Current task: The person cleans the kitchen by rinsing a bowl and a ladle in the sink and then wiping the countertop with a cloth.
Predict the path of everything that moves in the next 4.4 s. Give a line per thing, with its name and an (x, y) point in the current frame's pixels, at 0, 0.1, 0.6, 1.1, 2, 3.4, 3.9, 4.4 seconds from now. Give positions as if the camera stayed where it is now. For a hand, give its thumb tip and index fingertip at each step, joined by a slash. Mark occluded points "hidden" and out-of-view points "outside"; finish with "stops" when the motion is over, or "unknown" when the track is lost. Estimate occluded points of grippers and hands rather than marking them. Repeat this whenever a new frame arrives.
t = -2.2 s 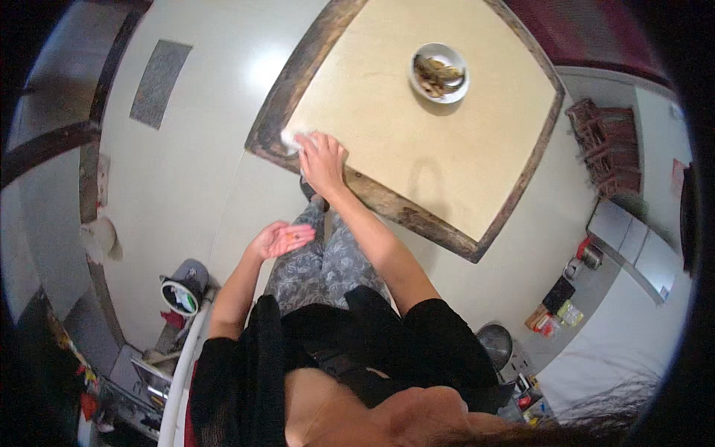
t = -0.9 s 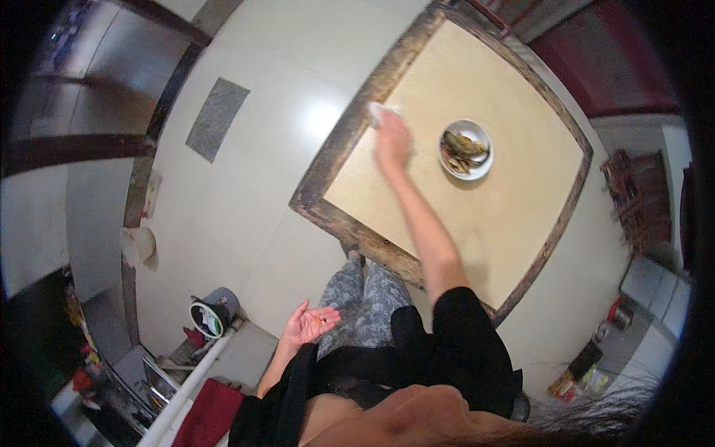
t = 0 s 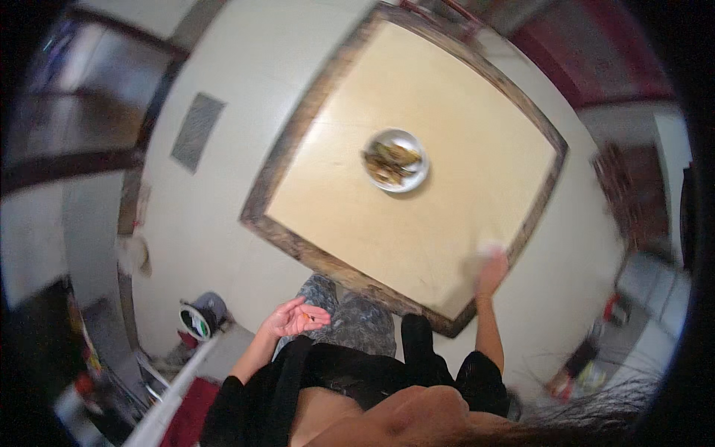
white dishcloth: (489, 248) (508, 239) (259, 219) (184, 215) (110, 261) (156, 369) (164, 369) (164, 369)
metal faucet handle: hidden hidden hidden hidden (141, 394) (153, 392) (158, 389) (158, 387)
left hand: (301, 297)/(322, 313) (292, 301)/(313, 316) (224, 333)/(238, 334) (155, 342)/(152, 332) (134, 361)/(129, 355) (159, 387)/(160, 387) (161, 386)/(161, 384) (152, 369)/(159, 365)
right hand: (484, 261)/(487, 251) (501, 248)/(509, 241) (240, 222)/(237, 216) (155, 226)/(150, 231) (95, 270)/(97, 275) (142, 376)/(147, 378) (145, 398)/(151, 394) (153, 410)/(156, 404)

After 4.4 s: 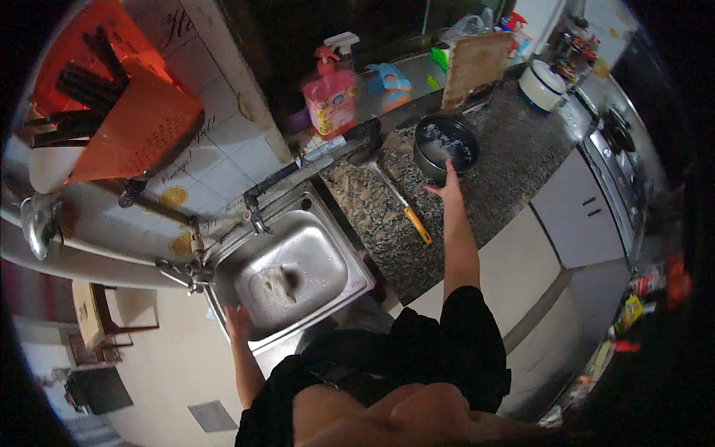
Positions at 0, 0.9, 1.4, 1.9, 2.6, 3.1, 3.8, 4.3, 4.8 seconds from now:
white dishcloth: (276, 284) (276, 284) (272, 287) (279, 284) (265, 309) stops
black rice cooker pot: (445, 146) (383, 218) (298, 274) (310, 268) (309, 269) (310, 270) (304, 268) stops
left hand: (223, 309)/(230, 306) (275, 301)/(281, 297) (284, 309)/(280, 302) (306, 299)/(295, 287) (308, 290)/(299, 290) (323, 279)/(318, 282) (338, 285)/(331, 281) (340, 284)/(332, 285) (336, 286)/(329, 288)
right hand: (445, 161)/(446, 173) (415, 236)/(404, 243) (333, 276)/(334, 279) (336, 262)/(337, 263) (333, 258)/(337, 255) (319, 262)/(314, 238) (320, 264)/(315, 261) (312, 271)/(309, 264) (309, 273)/(305, 266)

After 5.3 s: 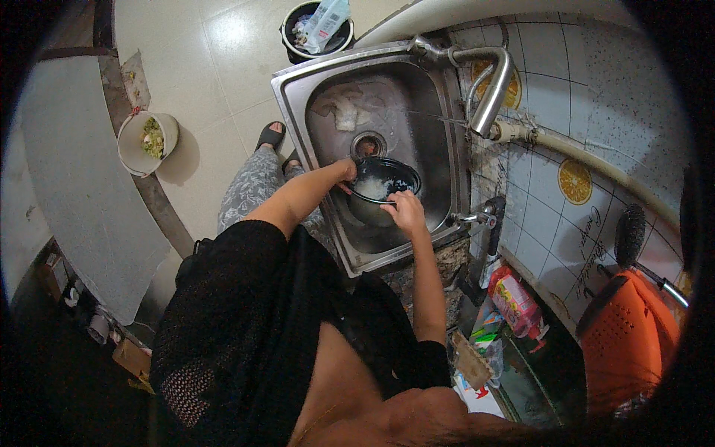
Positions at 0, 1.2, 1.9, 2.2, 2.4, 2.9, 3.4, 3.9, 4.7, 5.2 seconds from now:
black rice cooker pot: (383, 186) (390, 193) (113, 226) (100, 227) (97, 216) (102, 175) (96, 189) (88, 223) (381, 198) (390, 137)
left hand: (345, 194)/(344, 181) (350, 189)/(357, 183) (166, 209)/(174, 202) (143, 220)/(151, 214) (137, 238)/(149, 230) (167, 286)/(168, 286) (145, 262)/(146, 261) (130, 219)/(145, 214) (339, 166)/(344, 167) (356, 136)/(355, 134)
right hand: (384, 207)/(392, 202) (376, 231)/(377, 218) (203, 217)/(190, 211) (161, 206)/(157, 205) (145, 202)/(144, 197) (130, 153)/(137, 162) (130, 192)/(132, 184) (142, 220)/(141, 218) (359, 229)/(367, 216) (393, 141)/(394, 133)

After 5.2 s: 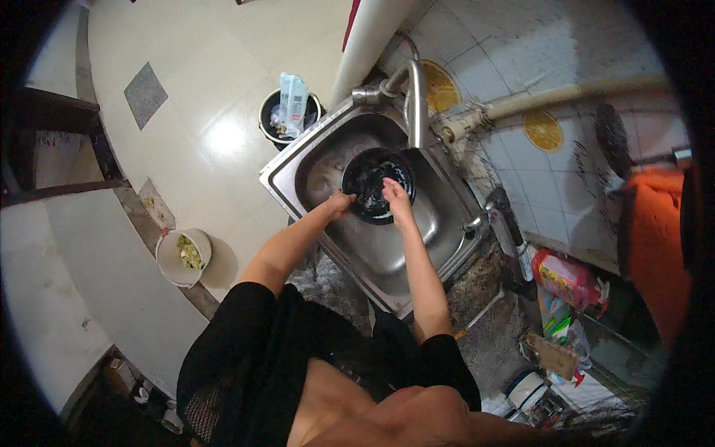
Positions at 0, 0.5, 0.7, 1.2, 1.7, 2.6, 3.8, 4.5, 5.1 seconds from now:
white rice paddle: hidden hidden hidden hidden (675, 281) hidden (394, 240) (369, 179) (356, 198)
left hand: (356, 197)/(355, 195) (347, 204)/(343, 185) (345, 205)/(341, 183) (348, 192)/(344, 181) (346, 210)/(350, 215) (376, 214)/(378, 217) (381, 98)/(358, 91) (345, 170)/(347, 157) (346, 171)/(348, 156)
right hand: (386, 187)/(385, 180) (364, 167)/(368, 163) (364, 167)/(363, 164) (373, 200)/(377, 182) (461, 241)/(466, 220) unknown

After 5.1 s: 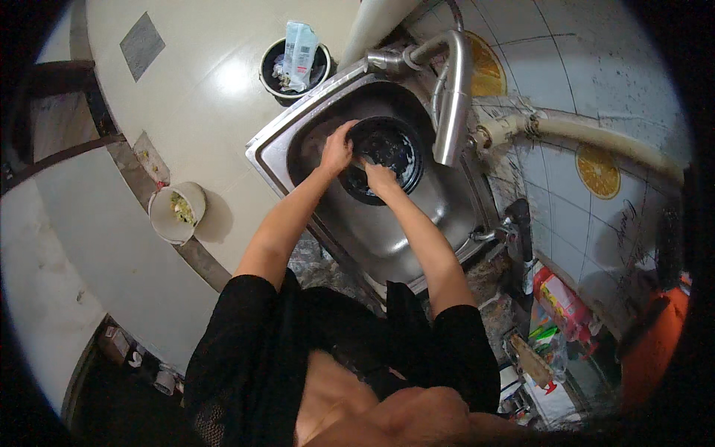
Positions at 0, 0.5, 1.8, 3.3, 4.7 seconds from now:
black rice cooker pot: (380, 160) (377, 158) (378, 159) (375, 175) (378, 173)
white rice paddle: (362, 163) (357, 170) (353, 183) (365, 154) (355, 172)
left hand: (351, 141)/(355, 124) (347, 139)/(340, 125) (342, 147)/(339, 128) (351, 144)/(343, 141) (352, 145)/(344, 143)
right hand: (374, 175)/(363, 157) (359, 175)/(356, 177) (370, 188)/(362, 173) (369, 170)/(378, 156) (361, 181)/(358, 168)

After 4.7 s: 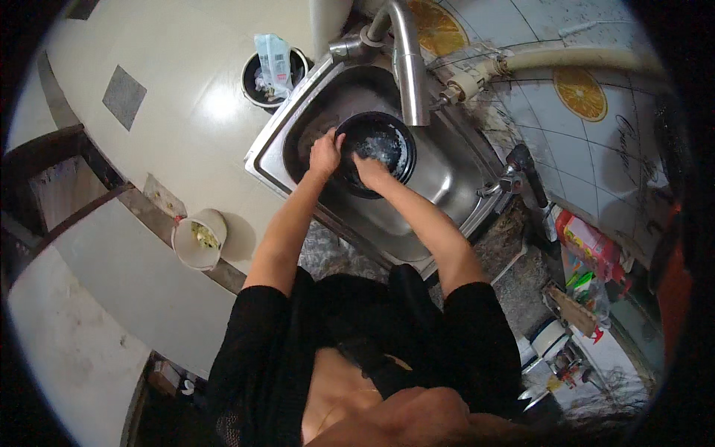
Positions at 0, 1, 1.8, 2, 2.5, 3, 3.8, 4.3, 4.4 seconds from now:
black rice cooker pot: (373, 154) (371, 172) (378, 186) (378, 189) (382, 193) (386, 195) (379, 177) (387, 192) (387, 192)
white rice paddle: (356, 161) hidden hidden hidden (397, 180) hidden hidden (372, 211) (372, 214)
left hand: (342, 135)/(335, 136) (347, 158)/(354, 150) (372, 176)/(383, 156) (378, 175)/(388, 161) (373, 178)/(383, 163) (381, 185)/(392, 165) (399, 173)/(404, 164) (374, 175)/(384, 156) (371, 177)/(382, 159)
right hand: (362, 167)/(356, 156) (370, 193)/(358, 185) (377, 198)/(379, 177) (402, 181)/(402, 168) (405, 193)/(403, 178) (400, 203)/(399, 190) (396, 186)/(395, 178) (389, 223)/(387, 213) (388, 226)/(384, 215)

